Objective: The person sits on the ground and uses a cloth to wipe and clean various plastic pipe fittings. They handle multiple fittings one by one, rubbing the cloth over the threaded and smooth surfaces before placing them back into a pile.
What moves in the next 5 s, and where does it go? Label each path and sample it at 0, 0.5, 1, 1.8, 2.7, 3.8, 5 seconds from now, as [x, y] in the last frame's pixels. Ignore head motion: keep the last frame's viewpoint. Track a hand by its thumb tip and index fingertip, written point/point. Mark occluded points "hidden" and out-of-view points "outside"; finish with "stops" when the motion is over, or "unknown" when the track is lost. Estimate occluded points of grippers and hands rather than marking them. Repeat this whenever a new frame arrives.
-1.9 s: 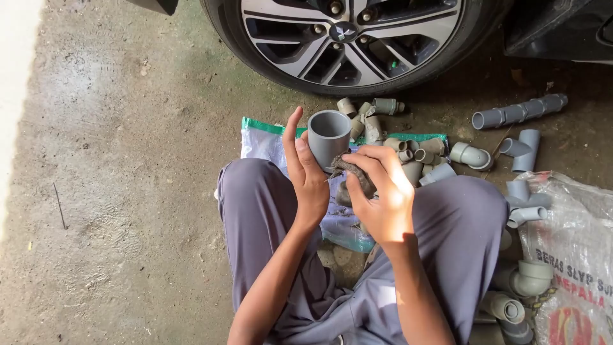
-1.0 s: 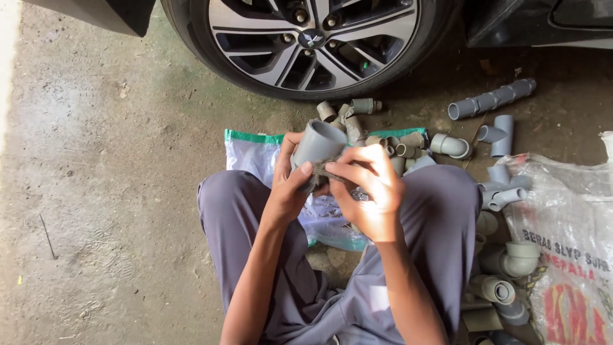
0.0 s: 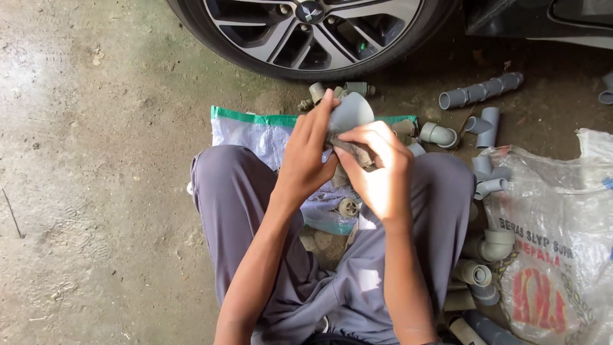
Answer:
grey threaded PVC adapter: [349, 115] [346, 131] [351, 133] [333, 158] [322, 176] [324, 171] [319, 142]
dirty grey-brown cloth: [351, 155] [364, 156] [367, 162] [350, 132] [358, 190] [354, 206] [352, 170]
left hand: [335, 146]/[330, 91] [333, 151]/[332, 102] [331, 157]/[333, 104] [307, 152]/[319, 120] [315, 151]/[321, 139] [315, 158]/[314, 139] [315, 157]/[288, 129]
right hand: [338, 145]/[340, 139] [365, 128]/[364, 124] [367, 135]/[368, 128] [369, 153]/[361, 132] [351, 172]/[346, 162] [360, 188]/[350, 191] [358, 135]/[359, 127]

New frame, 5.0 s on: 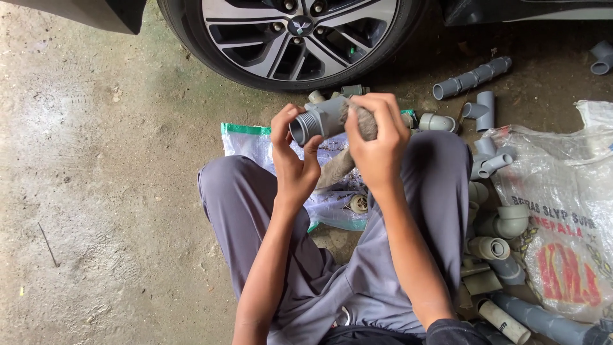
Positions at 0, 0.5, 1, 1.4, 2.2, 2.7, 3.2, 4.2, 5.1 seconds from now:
grey threaded PVC adapter: [321, 120] [317, 122] [334, 126] [331, 122] [348, 115] [347, 119] [355, 122] [348, 124] [346, 128]
dirty grey-brown cloth: [352, 139] [344, 136] [367, 153] [385, 146] [380, 152] [383, 158] [387, 150] stops
left hand: [319, 135]/[293, 110] [320, 133]/[303, 110] [327, 131]/[310, 105] [329, 130]/[307, 101] [340, 135]/[347, 117] [341, 133]/[338, 113] [354, 139]/[345, 118] [347, 140]/[337, 118] [348, 142]/[333, 121]
right hand: [354, 108]/[353, 99] [334, 118]/[329, 113] [366, 122]/[364, 114] [387, 117]/[382, 111] [361, 128]/[360, 127] [387, 115]/[389, 113] [389, 114]/[393, 111] [376, 116]/[380, 113] [361, 124]/[363, 124]

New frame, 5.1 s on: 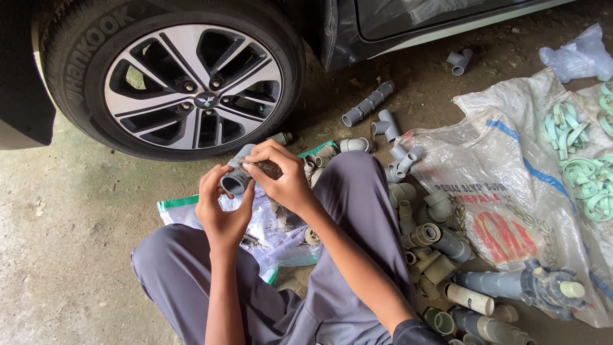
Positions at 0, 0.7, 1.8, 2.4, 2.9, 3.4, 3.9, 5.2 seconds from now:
grey threaded PVC adapter: [240, 170] [231, 172] [229, 170] [204, 179] [207, 171] [202, 169] [218, 162] outside
dirty grey-brown cloth: [272, 174] [255, 161] [264, 185] [272, 168] [235, 176] [235, 170] [262, 184] [279, 201]
left hand: [249, 181]/[224, 167] [237, 179]/[206, 169] [225, 187]/[194, 172] [184, 186]/[169, 164] [182, 183]/[163, 165] [179, 181]/[157, 172] [198, 172]/[172, 158] [254, 183]/[252, 174]
right hand: [246, 163]/[247, 162] [246, 160]/[231, 154] [259, 150]/[256, 146] [280, 138]/[278, 126] [224, 159]/[219, 156] [234, 164]/[220, 155] [249, 157]/[245, 157] outside

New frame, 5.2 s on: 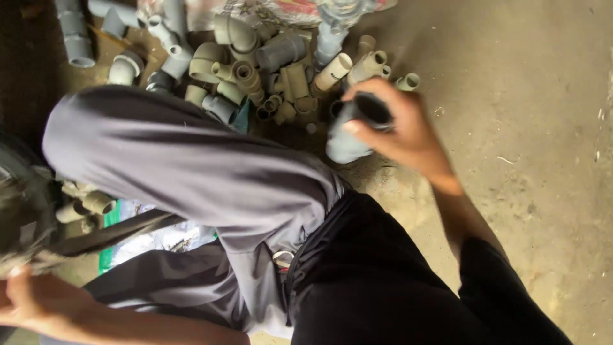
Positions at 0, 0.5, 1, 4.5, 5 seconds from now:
grey threaded PVC adapter: [356, 129] [411, 135] hidden hidden hidden
grey threaded PVC adapter: [69, 8] [69, 8] [69, 8] [34, 90] [6, 34]
grey threaded PVC adapter: [74, 27] [74, 27] [74, 27] [43, 110] [10, 78]
grey threaded PVC adapter: [80, 52] [80, 52] [80, 52] [90, 117] [93, 107]
right hand: [346, 122]/[345, 101] [403, 143]/[417, 123] [389, 123]/[388, 119] outside outside

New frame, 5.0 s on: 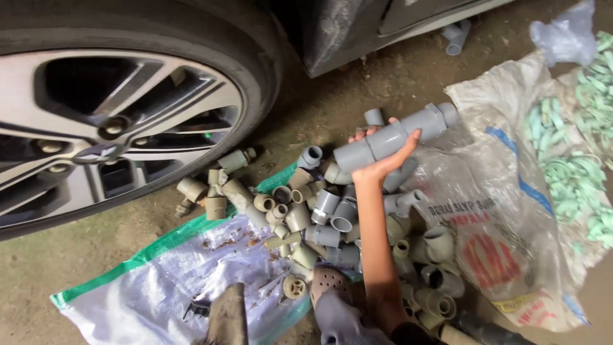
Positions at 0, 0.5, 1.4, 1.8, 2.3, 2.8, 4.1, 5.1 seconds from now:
dirty grey-brown cloth: hidden outside outside outside outside outside outside [157, 320]
grey threaded PVC adapter: [429, 122] outside hidden [269, 318] [259, 298] [272, 291] [248, 329] outside
grey threaded PVC adapter: [387, 141] outside hidden [275, 320] [266, 307] [274, 308] [269, 304] [269, 304]
grey threaded PVC adapter: [353, 156] outside outside outside [273, 327] [274, 335] [270, 325] [270, 325]
right hand: [419, 133]/[391, 121] outside/[556, 312] outside [253, 303]/[268, 284] [244, 290]/[263, 265] [248, 279]/[268, 255] [250, 301]/[271, 267] [225, 262]/[231, 254]

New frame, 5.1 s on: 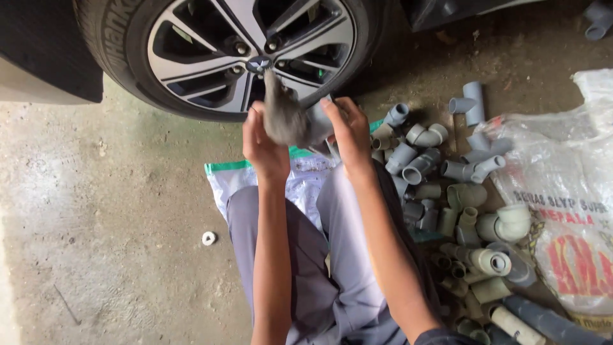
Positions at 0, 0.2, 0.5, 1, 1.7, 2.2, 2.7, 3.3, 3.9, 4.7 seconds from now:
dirty grey-brown cloth: [284, 115] [302, 165] [307, 158] [317, 188] [297, 165] [296, 179] [295, 156] [294, 164] [294, 158] [291, 154]
grey threaded PVC adapter: [318, 121] [325, 125] [339, 135] [336, 165] [328, 161] [318, 167] [324, 158] [317, 165] [323, 162] [321, 159]
left hand: [250, 113]/[273, 119] [305, 131]/[302, 173] [291, 146]/[299, 110] [290, 139]/[312, 138] [286, 149]/[287, 132] [277, 143]/[285, 125] [275, 144]/[277, 117] [268, 146]/[266, 115] [272, 146]/[272, 116] [275, 142]/[272, 116]
right hand: [322, 101]/[324, 109] [332, 104]/[329, 114] [354, 116]/[346, 115] [338, 187]/[340, 139] [346, 154]/[340, 136] [323, 198]/[326, 151] [321, 205]/[334, 146] [345, 199]/[350, 126] [332, 180]/[340, 144] [335, 175]/[340, 138]

